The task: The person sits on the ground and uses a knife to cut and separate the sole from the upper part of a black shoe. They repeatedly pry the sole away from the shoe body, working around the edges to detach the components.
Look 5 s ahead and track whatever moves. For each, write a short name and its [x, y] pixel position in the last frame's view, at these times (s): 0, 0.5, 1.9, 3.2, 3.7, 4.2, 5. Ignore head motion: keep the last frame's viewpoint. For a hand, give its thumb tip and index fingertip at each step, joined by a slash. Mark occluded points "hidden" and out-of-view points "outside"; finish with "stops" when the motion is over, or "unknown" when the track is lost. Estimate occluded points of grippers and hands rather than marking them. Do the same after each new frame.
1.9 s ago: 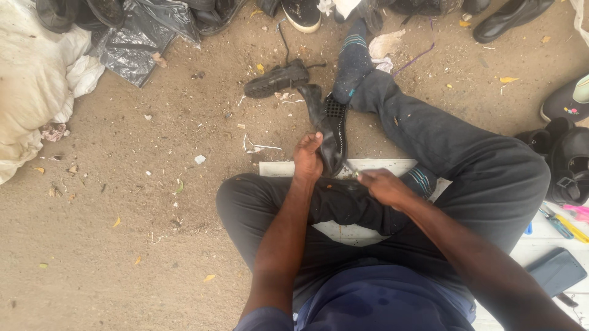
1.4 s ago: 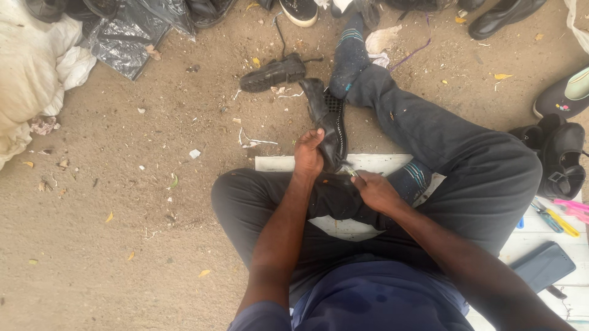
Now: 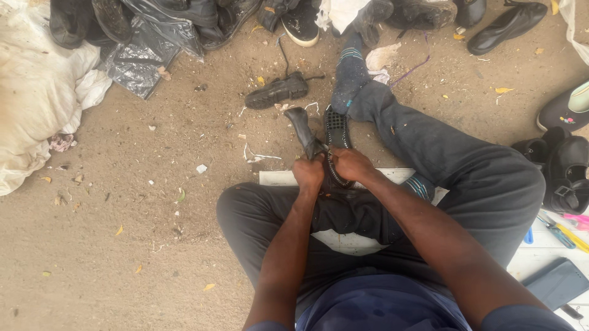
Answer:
knife: hidden hidden [341, 188] [370, 136] [364, 137] [367, 143] [338, 159]
black leather shoe upper: [308, 143] [300, 147] [280, 174] hidden hidden hidden hidden
black stitched sole with grid heel: [338, 136] [338, 136] [338, 136] [116, 42] hidden hidden hidden
small black lace-up shoe: [277, 91] [277, 91] [277, 91] [277, 91] [292, 105] [305, 124] [314, 130]
left hand: [321, 154]/[317, 159] [314, 158]/[310, 165] [302, 190]/[298, 196] [152, 110]/[157, 105] [303, 131]/[290, 116] [291, 117]/[291, 106] [307, 155]/[304, 150]
right hand: [332, 156]/[330, 144] [329, 165]/[322, 152] [352, 201]/[344, 185] [372, 159]/[375, 159] [367, 154]/[371, 153] [369, 161]/[375, 151] [354, 179]/[352, 163]

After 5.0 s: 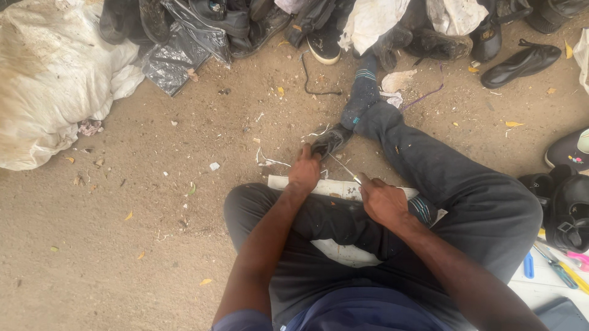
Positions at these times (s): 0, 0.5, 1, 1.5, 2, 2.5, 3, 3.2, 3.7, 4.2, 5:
knife: [349, 171] [337, 166] [335, 169] [336, 170] [334, 172] [356, 181] [373, 201] [372, 193] [377, 189] [380, 197] [365, 173]
small black lace-up shoe: [329, 143] [330, 143] [329, 144] [328, 144] [333, 144] [348, 150] [361, 157] [363, 156] [366, 152] [375, 154] [338, 157]
left hand: [320, 166]/[318, 161] [321, 162]/[318, 159] [319, 159]/[315, 156] [320, 163]/[317, 158] [328, 165]/[324, 159] [350, 168]/[344, 167] [365, 169]/[362, 169] [367, 167]/[367, 167] [369, 160]/[372, 162] [373, 175]/[379, 172] [358, 152]/[357, 149]
right hand: [363, 192]/[362, 176] [347, 185]/[347, 167] [343, 184]/[343, 166] [341, 177]/[339, 173] [336, 181]/[334, 181] [357, 187]/[354, 188] [371, 206]/[372, 204] [370, 198]/[367, 200] [371, 203]/[374, 200] [376, 206]/[375, 202] [366, 182]/[367, 178]

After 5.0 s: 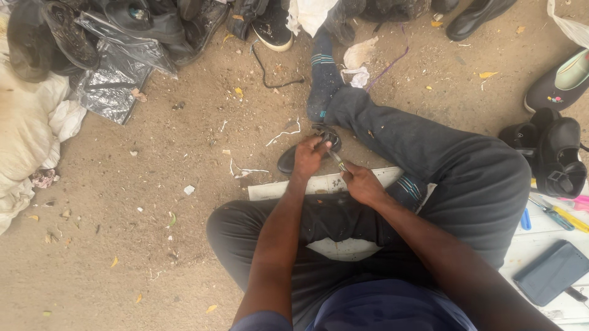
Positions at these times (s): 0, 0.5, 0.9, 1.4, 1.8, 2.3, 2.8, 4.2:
knife: [339, 162] [330, 163] [323, 180] [323, 177] [326, 157] [318, 172] [318, 170] [348, 170]
small black lace-up shoe: [307, 152] [306, 146] [295, 139] [307, 138] [293, 132] [292, 134] [290, 129] [296, 130]
left hand: [328, 140]/[326, 137] [317, 129]/[320, 128] [298, 123]/[300, 124] [320, 153]/[307, 135] [303, 123]/[296, 123] [296, 121]/[295, 121] [290, 117]/[290, 123] [288, 118]/[275, 124]
right hand: [341, 171]/[342, 166] [332, 179]/[335, 166] [325, 189]/[327, 178] [333, 189]/[334, 183] [330, 164]/[328, 152] [319, 183]/[319, 180] [320, 182]/[318, 188] [351, 187]/[352, 182]

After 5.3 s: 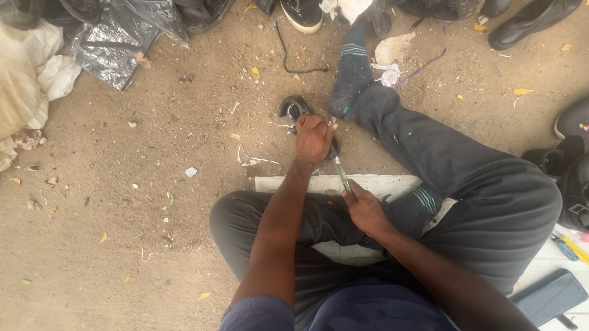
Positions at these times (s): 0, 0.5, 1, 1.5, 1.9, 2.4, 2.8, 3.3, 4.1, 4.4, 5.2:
knife: [342, 175] [334, 177] [326, 184] [336, 167] [333, 152] [323, 146] [312, 163] [307, 170] [321, 168] [328, 160] [314, 176]
small black lace-up shoe: [308, 127] [310, 129] [306, 130] [289, 137] [295, 132] [294, 136] [291, 137] [289, 136] [289, 142] [297, 134] [296, 134]
small black stitched sole: hidden hidden hidden hidden hidden hidden [307, 130] [306, 135] [298, 121] [302, 116] [304, 117]
left hand: [335, 127]/[328, 128] [334, 123]/[326, 127] [340, 136]/[327, 126] [309, 119]/[296, 125] [312, 139]/[288, 125] [300, 131]/[293, 125] [294, 128]/[289, 126] [290, 124]/[289, 123] [271, 122]/[267, 120] [288, 112]/[286, 110] [291, 112]/[289, 109]
right hand: [343, 187]/[347, 179] [332, 187]/[328, 187] [328, 199]/[327, 193] [341, 183]/[337, 178] [337, 170]/[333, 163] [324, 156]/[327, 147] [314, 171]/[314, 165] [308, 180]/[305, 177] [322, 181]/[321, 173] [336, 170]/[337, 172] [318, 182]/[316, 174]

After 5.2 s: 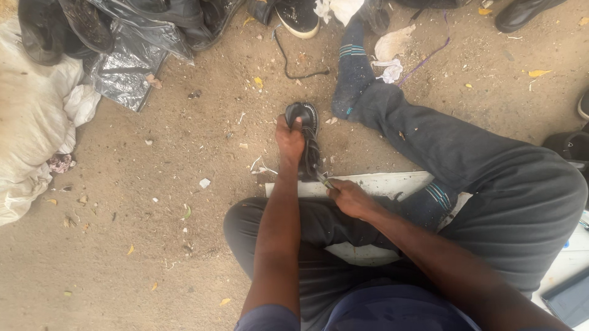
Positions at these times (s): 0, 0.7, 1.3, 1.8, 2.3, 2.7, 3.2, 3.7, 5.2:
knife: [324, 181] [326, 157] [329, 198] [323, 152] [340, 170] [352, 183] [344, 166] [340, 161] [308, 159]
small black lace-up shoe: [305, 141] [292, 153] [294, 157] [325, 180] hidden hidden hidden hidden hidden
small black stitched sole: [311, 124] [295, 136] [318, 141] [318, 141] [318, 151] [199, 147] hidden hidden hidden
glossy black lace-up shoe: hidden hidden hidden outside outside outside outside [287, 86] [304, 142]
left hand: [299, 120]/[297, 117] [284, 137]/[279, 131] [274, 134]/[270, 127] [309, 164]/[307, 157] [322, 175]/[301, 152] [186, 173]/[180, 164] [299, 4]/outside [285, 121]/[274, 108] [300, 157]/[299, 153]
right hand: [328, 187]/[326, 179] [335, 173]/[336, 169] [335, 205]/[334, 200] [320, 190]/[328, 159] [451, 133]/[463, 115] [372, 203]/[371, 179] [359, 184]/[357, 165] [353, 178]/[352, 160] [324, 180]/[322, 161]

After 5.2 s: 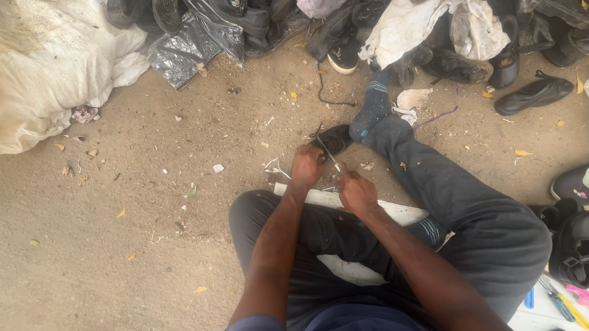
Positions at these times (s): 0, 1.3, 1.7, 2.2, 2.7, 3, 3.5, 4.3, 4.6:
knife: [330, 157] [336, 167] [340, 180] [369, 203] [373, 206] [375, 215] [385, 198] [384, 200] [378, 192]
glossy black lace-up shoe: [329, 143] [335, 139] [339, 141] [357, 150] [362, 156] [367, 161] [374, 158] [356, 172] [358, 169]
left hand: [321, 156]/[321, 153] [322, 151]/[320, 147] [333, 158]/[334, 156] [357, 170]/[356, 166] [362, 173]/[363, 169] [366, 170]/[367, 166] [375, 187]/[381, 178] [377, 168]/[373, 164] [373, 163]/[371, 161]
right hand: [341, 179]/[342, 162] [335, 178]/[335, 172] [338, 187]/[336, 191] [367, 212]/[368, 208] [371, 220]/[376, 214] [373, 224]/[376, 218] [382, 211]/[380, 206] [384, 208]/[384, 205] [376, 204]/[376, 206]

